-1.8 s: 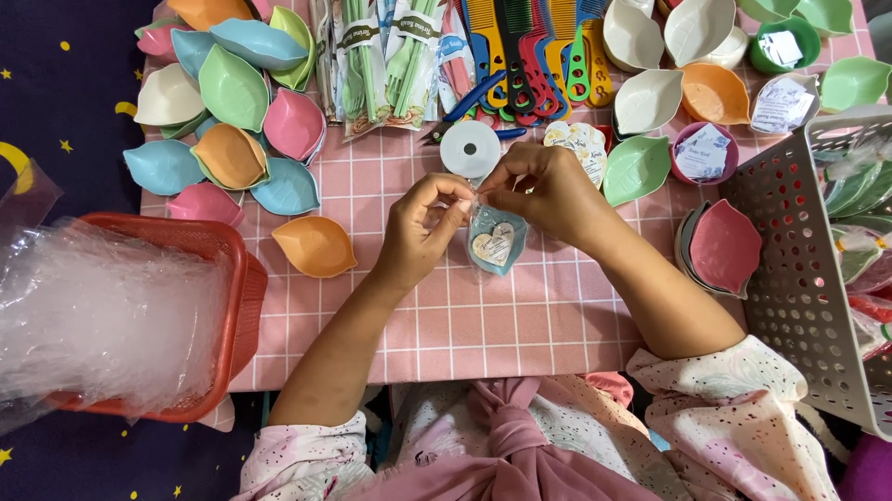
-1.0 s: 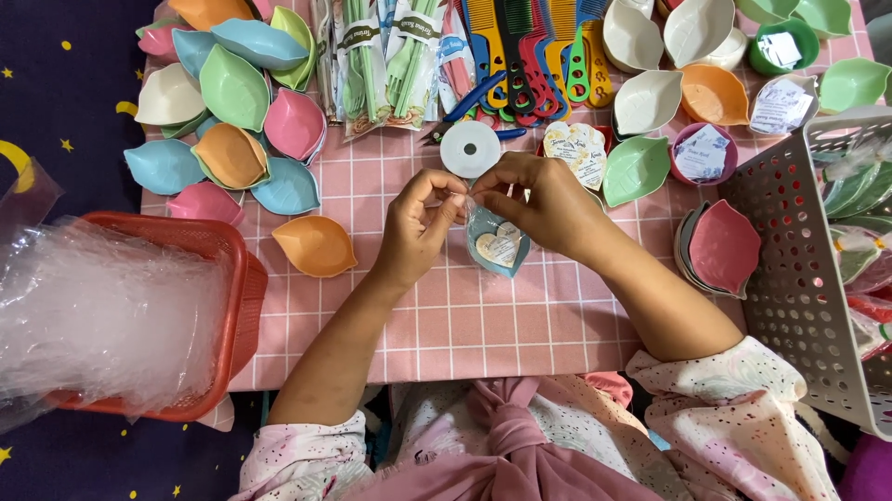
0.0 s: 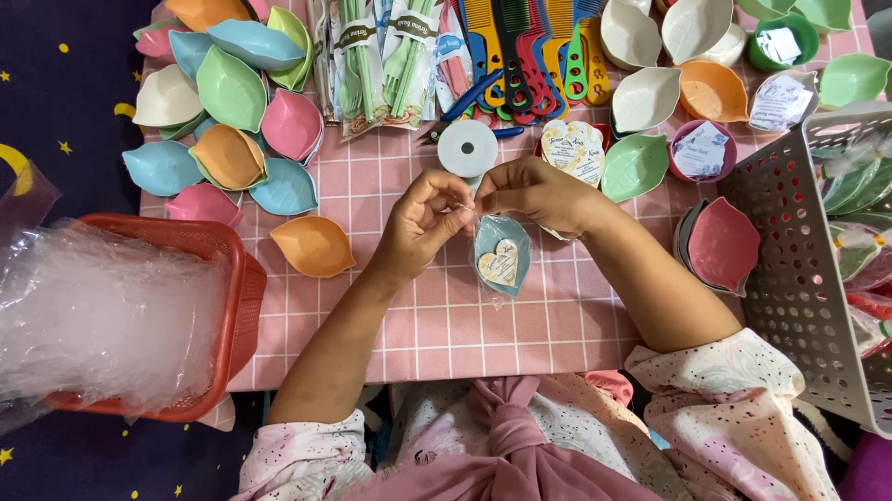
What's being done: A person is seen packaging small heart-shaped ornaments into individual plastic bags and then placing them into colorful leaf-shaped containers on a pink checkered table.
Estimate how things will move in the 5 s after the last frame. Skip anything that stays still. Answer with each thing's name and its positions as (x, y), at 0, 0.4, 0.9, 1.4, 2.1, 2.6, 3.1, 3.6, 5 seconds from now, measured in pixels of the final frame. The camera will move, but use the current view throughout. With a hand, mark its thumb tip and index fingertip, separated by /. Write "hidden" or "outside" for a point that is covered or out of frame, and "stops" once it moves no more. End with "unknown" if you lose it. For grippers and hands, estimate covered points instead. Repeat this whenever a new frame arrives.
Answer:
blue leaf-shaped dish with heart tag in clear plastic bag: (500, 255) (479, 272) (478, 275) (492, 263) (483, 269) (490, 268) (494, 266) (495, 264) (511, 262)
left hand: (470, 209)/(469, 193) (469, 220)/(473, 185) (465, 220)/(483, 210) (474, 216)/(481, 215) (470, 209)/(480, 202) (475, 212)/(485, 207) (477, 213)/(486, 208) (479, 215)/(486, 210) (489, 237)/(494, 215)
right hand: (464, 206)/(467, 213) (461, 219)/(465, 224) (464, 232)/(466, 231) (532, 174)/(530, 169) (570, 200)/(563, 198) (559, 218)/(563, 210) (578, 203)/(587, 208) (565, 209)/(580, 209) (509, 230)/(521, 230)

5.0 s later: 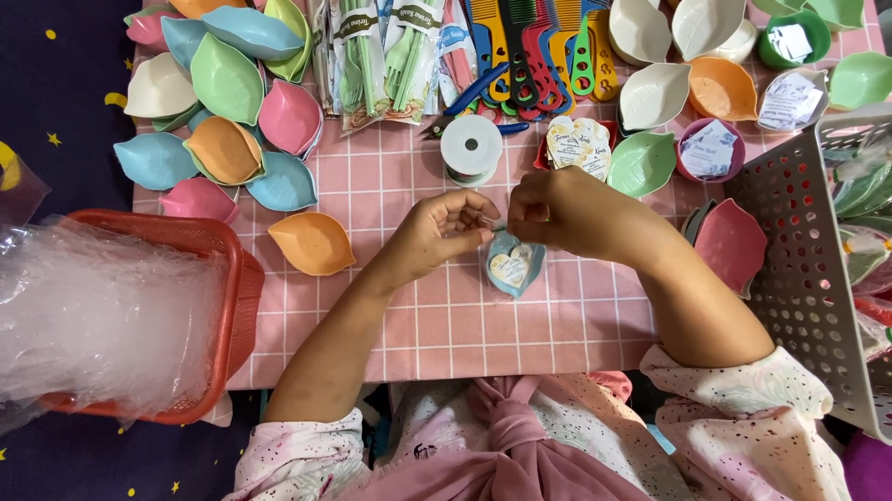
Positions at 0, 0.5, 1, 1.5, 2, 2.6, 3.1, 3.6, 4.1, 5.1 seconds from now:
blue leaf-shaped dish with heart tag in clear plastic bag: (514, 263) (513, 261) (508, 268) (505, 273) (499, 265) (508, 269) (510, 270) (506, 262) (492, 263) (479, 259)
small green metallic twist tie: (503, 227) (501, 223) (501, 225) (503, 228) (496, 219) (496, 215) (493, 217) (495, 209) (499, 216) hidden
left hand: (492, 237)/(497, 214) (492, 231)/(497, 209) (493, 230)/(501, 218) (491, 228)/(504, 218) (486, 220)/(499, 210) (490, 217)/(479, 199) (487, 214)/(476, 198) (493, 206)/(493, 203) (499, 228)/(500, 206) (490, 207)/(492, 192)
right hand: (512, 230)/(525, 230) (509, 227)/(505, 224) (509, 228)/(509, 224) (502, 222)/(500, 212) (499, 228)/(491, 220) (497, 215)/(493, 213) (499, 218)/(495, 216) (496, 212)/(491, 212) (497, 208)/(491, 199) (495, 218)/(493, 191)

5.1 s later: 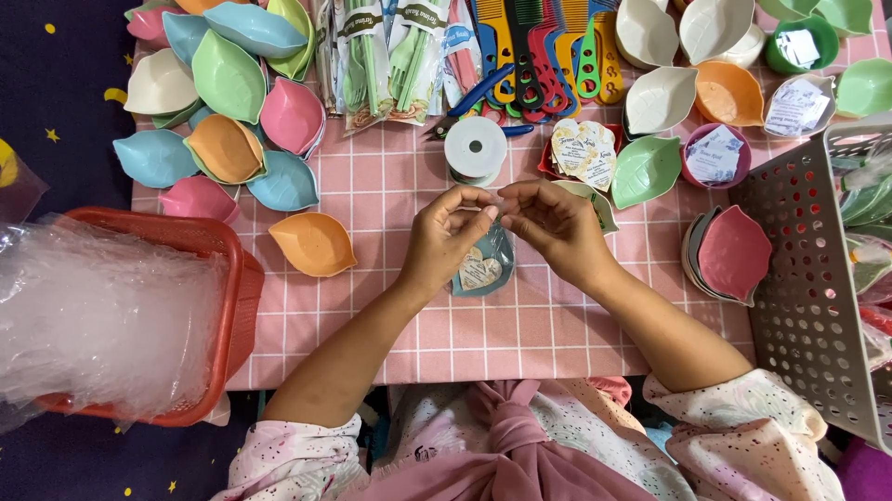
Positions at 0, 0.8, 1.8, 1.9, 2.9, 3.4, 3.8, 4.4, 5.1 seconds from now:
left hand: (495, 211)/(496, 195) (491, 214)/(492, 194) (489, 209)/(486, 203) (490, 207)/(491, 205) (513, 227)/(507, 218) (506, 224)/(503, 214) (497, 218)/(494, 212) (496, 214)/(499, 202) (495, 213)/(497, 202)
right hand: (499, 222)/(498, 195) (505, 224)/(497, 206) (509, 218)/(501, 210) (509, 217)/(501, 210) (506, 209)/(510, 205) (510, 211)/(507, 212) (518, 205)/(516, 211) (506, 209)/(497, 198) (504, 219)/(505, 224)

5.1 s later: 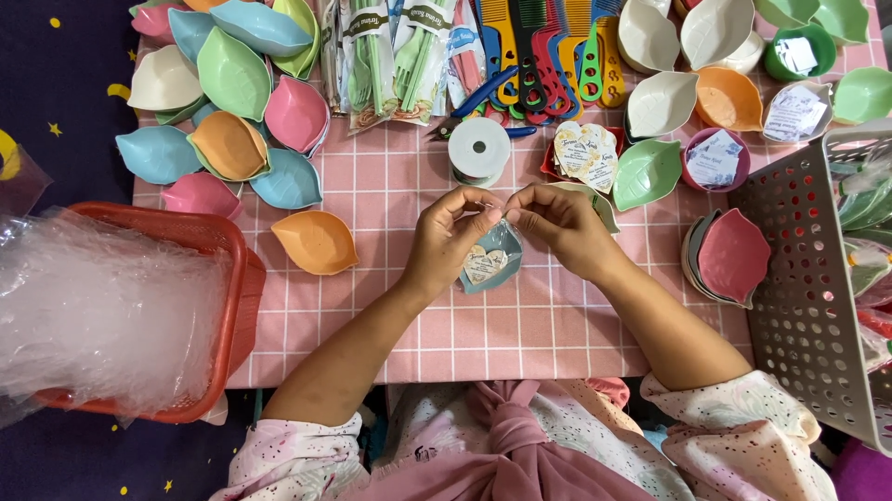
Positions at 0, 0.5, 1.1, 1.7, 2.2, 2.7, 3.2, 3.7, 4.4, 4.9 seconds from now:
blue leaf-shaped dish with heart tag in clear plastic bag: (491, 257) (491, 257) (491, 259) (502, 269) (502, 256) (498, 251) (502, 241) (503, 240) (507, 239) (520, 266)
small green metallic twist tie: hidden hidden hidden (498, 220) (487, 217) (475, 224) (482, 215) (485, 211) (488, 204) hidden
left hand: (499, 213)/(501, 203) (496, 208)/(500, 202) (497, 208)/(500, 203) (495, 201)/(505, 198) (489, 199)/(490, 193) (480, 201)/(480, 199) (481, 197)/(477, 186) (478, 198)/(475, 193) (482, 201)/(475, 189) (500, 233)/(481, 197)
right hand: (508, 219)/(508, 224) (502, 217)/(504, 205) (501, 223)/(496, 216) (499, 231)/(500, 230) (470, 261)/(508, 210) (473, 254)/(479, 215) (477, 249)/(485, 205) (481, 244)/(480, 205) (481, 244)/(506, 200) (503, 208)/(500, 208)

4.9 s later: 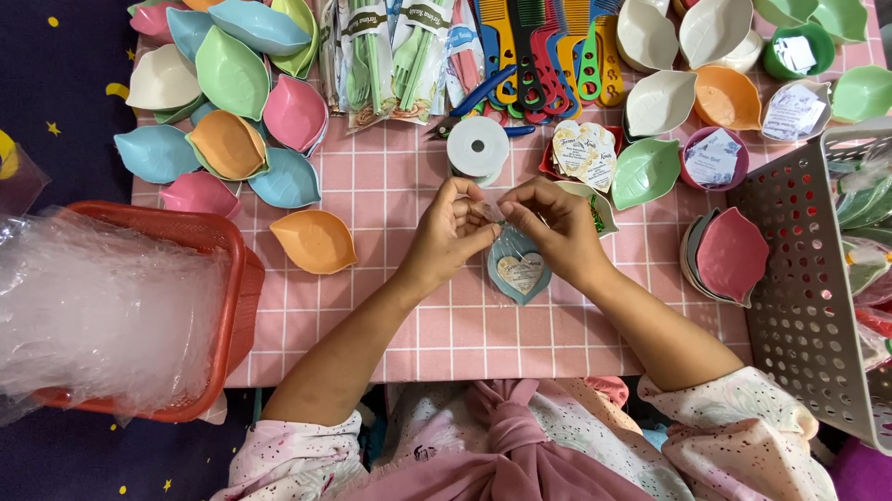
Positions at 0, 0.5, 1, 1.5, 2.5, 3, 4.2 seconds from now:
blue leaf-shaped dish with heart tag in clear plastic bag: (519, 264) (494, 273) (496, 278) (497, 283) (495, 276) (502, 253) (513, 238)
left hand: (498, 231)/(480, 196) (504, 227)/(487, 198) (511, 235)/(493, 199) (508, 237)/(494, 198) (505, 234)/(490, 197) (484, 204)/(470, 185) (499, 212)/(500, 209)
right hand: (502, 207)/(499, 206) (506, 205)/(502, 215) (500, 215)/(499, 211) (511, 222)/(515, 210) (504, 218)/(504, 218) (487, 231)/(486, 211) (495, 234)/(506, 222)

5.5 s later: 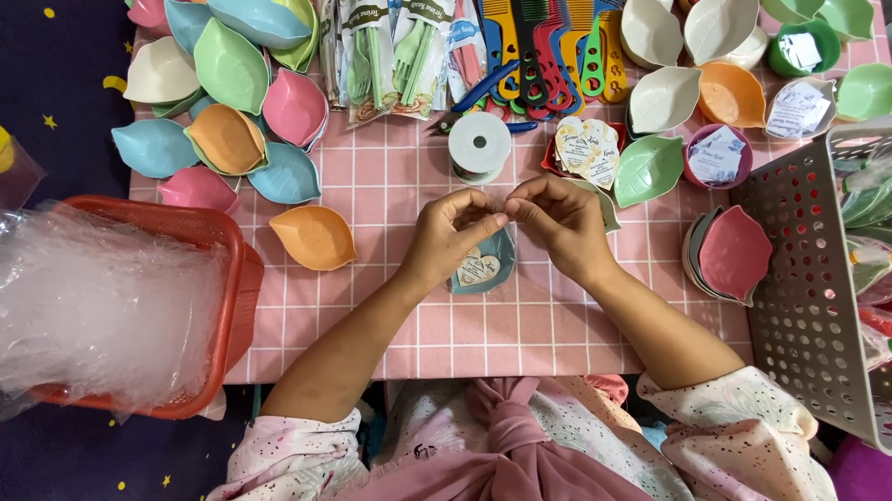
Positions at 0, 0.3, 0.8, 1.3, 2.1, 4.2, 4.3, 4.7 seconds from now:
blue leaf-shaped dish with heart tag in clear plastic bag: (482, 262) (481, 258) (482, 262) (480, 247) (486, 245) hidden outside outside
left hand: (507, 217)/(502, 206) (502, 216)/(502, 210) (512, 225)/(511, 214) (495, 205)/(495, 201) (495, 208)/(491, 199) (346, 154)/(369, 149) (344, 150)/(368, 146) (341, 148)/(363, 147)

